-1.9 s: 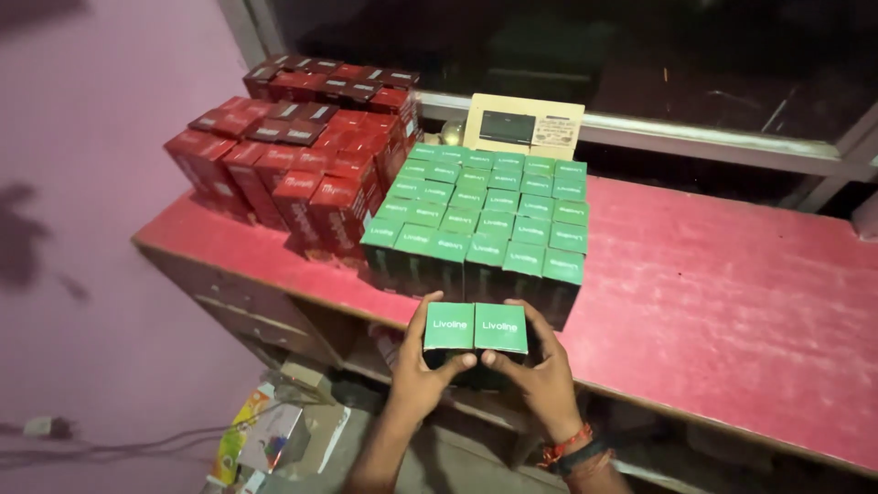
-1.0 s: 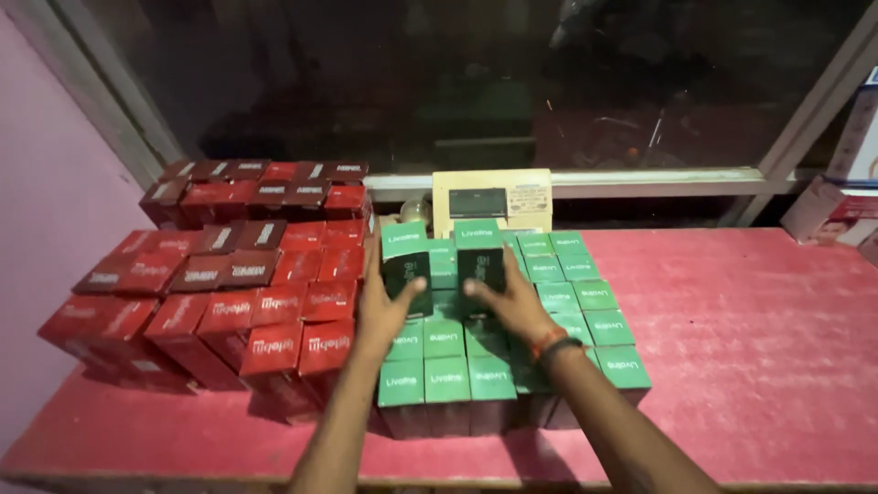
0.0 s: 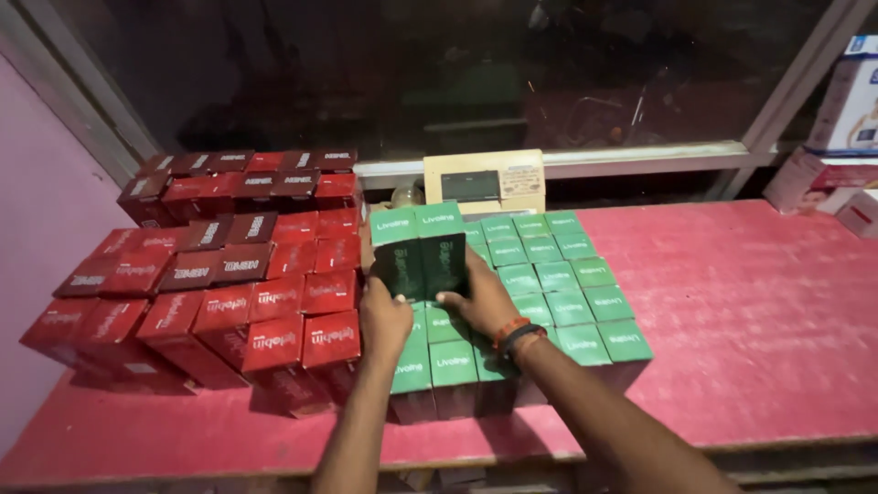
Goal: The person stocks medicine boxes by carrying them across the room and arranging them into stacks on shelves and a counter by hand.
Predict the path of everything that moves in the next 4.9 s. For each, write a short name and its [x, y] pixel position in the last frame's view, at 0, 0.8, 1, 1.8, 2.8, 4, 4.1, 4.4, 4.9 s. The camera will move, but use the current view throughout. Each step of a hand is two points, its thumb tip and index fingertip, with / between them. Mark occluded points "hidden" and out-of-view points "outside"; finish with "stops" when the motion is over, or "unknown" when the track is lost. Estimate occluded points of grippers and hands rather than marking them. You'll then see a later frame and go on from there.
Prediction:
left hand: [401, 297]/[379, 266] outside outside unknown
right hand: [440, 298]/[455, 239] outside unknown

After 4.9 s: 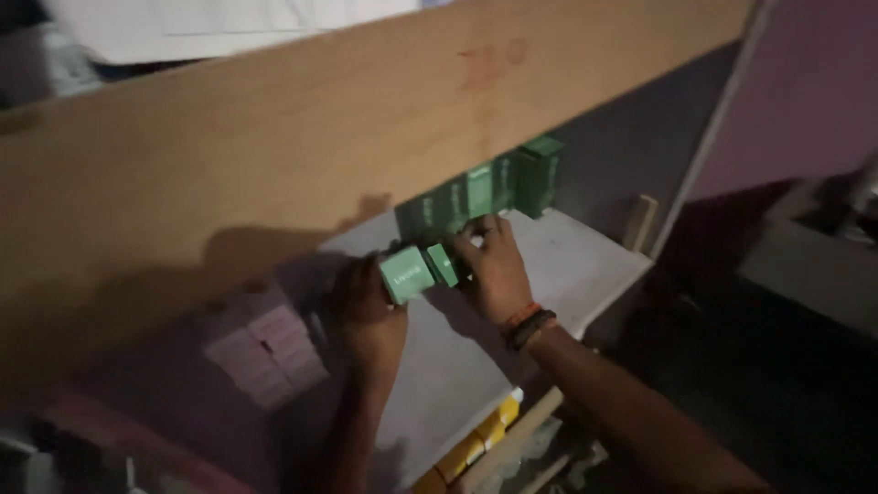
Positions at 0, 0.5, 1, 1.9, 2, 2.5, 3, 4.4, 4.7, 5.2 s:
green Livoline box: [406, 277] outside hidden hidden hidden hidden hidden hidden hidden hidden
green Livoline box: [447, 263] outside hidden hidden hidden hidden hidden hidden hidden hidden
left hand: [409, 284]/[380, 248] outside/[768, 400] unknown
right hand: [463, 276]/[448, 239] outside unknown

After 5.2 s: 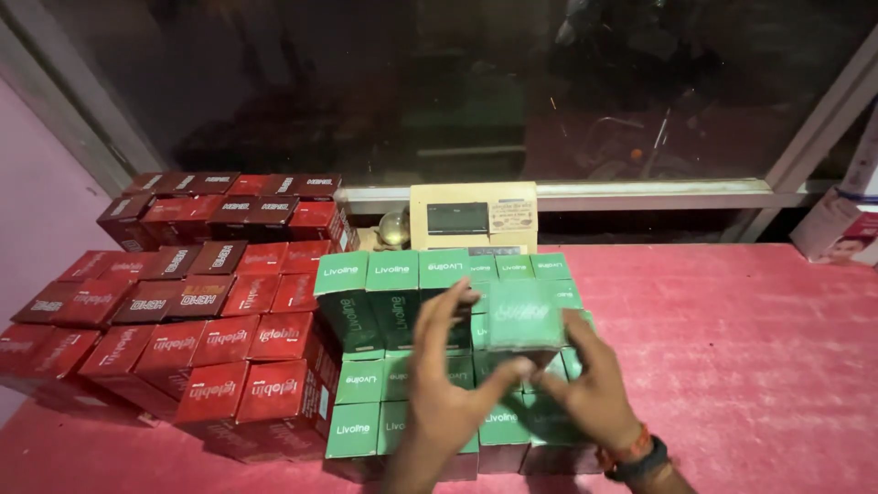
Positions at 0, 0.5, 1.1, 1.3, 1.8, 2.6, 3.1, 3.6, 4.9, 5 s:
green Livoline box: [523, 332] [495, 293] [492, 294] [492, 294] hidden hidden hidden hidden hidden hidden
left hand: [519, 357]/[458, 284] [438, 364]/[426, 347] [474, 379]/[462, 367] [633, 460]/[625, 445] outside unknown
right hand: [527, 372]/[537, 317] [496, 339]/[505, 296] [694, 395]/[688, 380] outside unknown

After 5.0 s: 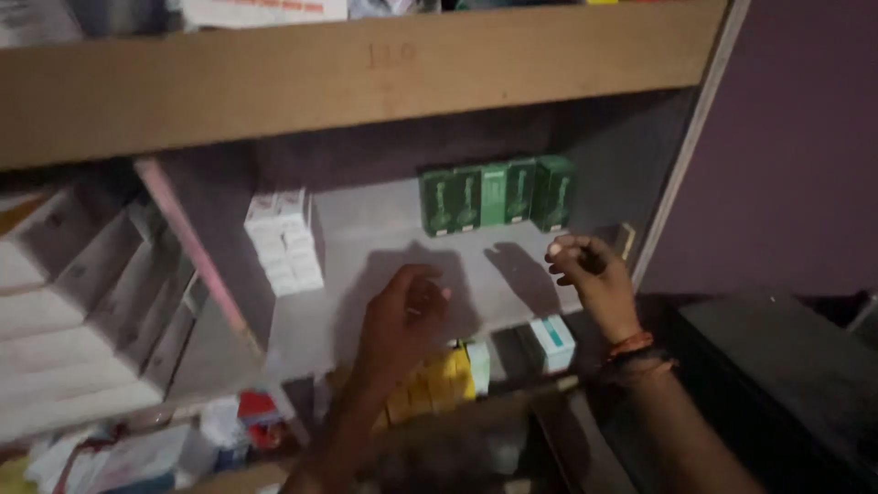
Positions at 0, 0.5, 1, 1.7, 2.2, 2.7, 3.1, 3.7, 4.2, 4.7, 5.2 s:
green Livoline box with red spots: [438, 202] [438, 186] [448, 191] hidden hidden [536, 298] outside hidden hidden hidden hidden
green Livoline box: [466, 198] [466, 198] [476, 198] [475, 196] [479, 214] [597, 316] outside hidden hidden hidden hidden
green Livoline box: [492, 195] [492, 180] [496, 184] [498, 204] [505, 209] [668, 363] outside hidden hidden hidden hidden
left hand: [447, 297]/[437, 275] [452, 205]/[436, 171] [474, 206]/[467, 172] [478, 195]/[469, 171] [477, 220]/[475, 194] [583, 331]/[597, 263] outside unknown
right hand: [560, 253]/[557, 243] [496, 204]/[502, 158] [511, 192]/[506, 174] [490, 224]/[530, 173] [490, 237]/[511, 206] [635, 386]/[710, 354] outside unknown

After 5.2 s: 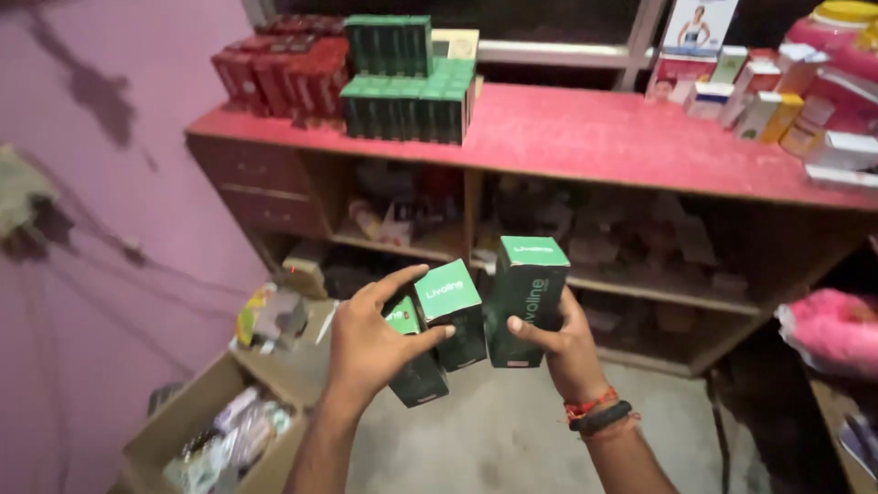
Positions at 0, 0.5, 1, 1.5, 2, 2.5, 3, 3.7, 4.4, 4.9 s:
green Livoline box with red spots: [410, 354] [416, 115] [391, 45] [382, 26] [407, 28] [390, 33] [391, 63] [358, 69] [356, 45] hidden
green Livoline box: [451, 313] [441, 91] [411, 32] [405, 19] [434, 34] [470, 53] [480, 61] [468, 37] [468, 37] hidden
green Livoline box: [527, 302] [527, 101] [475, 48] [448, 52] [440, 28] [440, 28] [440, 28] [440, 28] [440, 28] hidden
left hand: [449, 330]/[425, 264] [439, 98]/[421, 60] [409, 41]/[396, 10] [401, 33]/[403, 5] [426, 35]/[431, 5] [408, 41]/[402, 8] [399, 76]/[385, 54] [357, 84]/[349, 67] [354, 77]/[345, 67] [503, 180]/[510, 180]
right hand: [511, 322]/[521, 275] [517, 113]/[526, 96] [465, 62]/[477, 43] [441, 68]/[455, 50] [435, 80]/[447, 54] [471, 77]/[482, 58] [477, 96]/[483, 75] [497, 48]/[494, 55] [517, 80]/[510, 90] [578, 233]/[572, 238]

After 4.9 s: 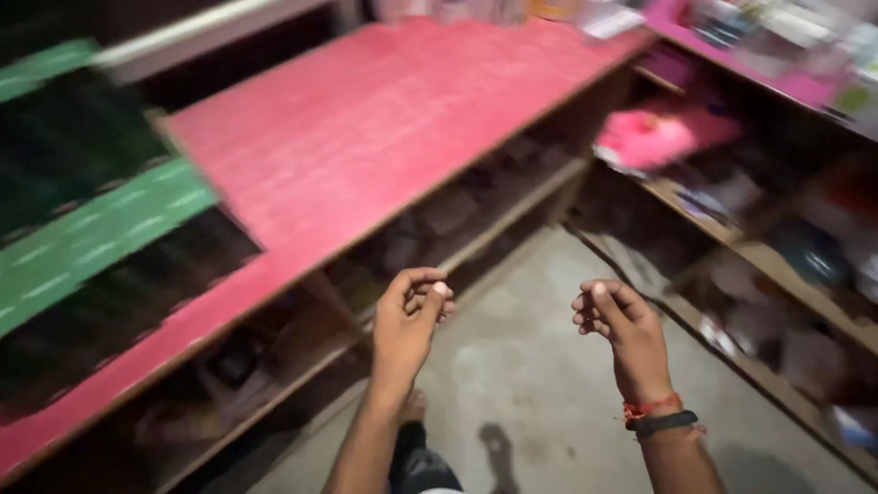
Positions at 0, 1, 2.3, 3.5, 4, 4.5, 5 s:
left hand: [440, 291]/[443, 279] outside unknown
right hand: [603, 291]/[586, 293] outside unknown

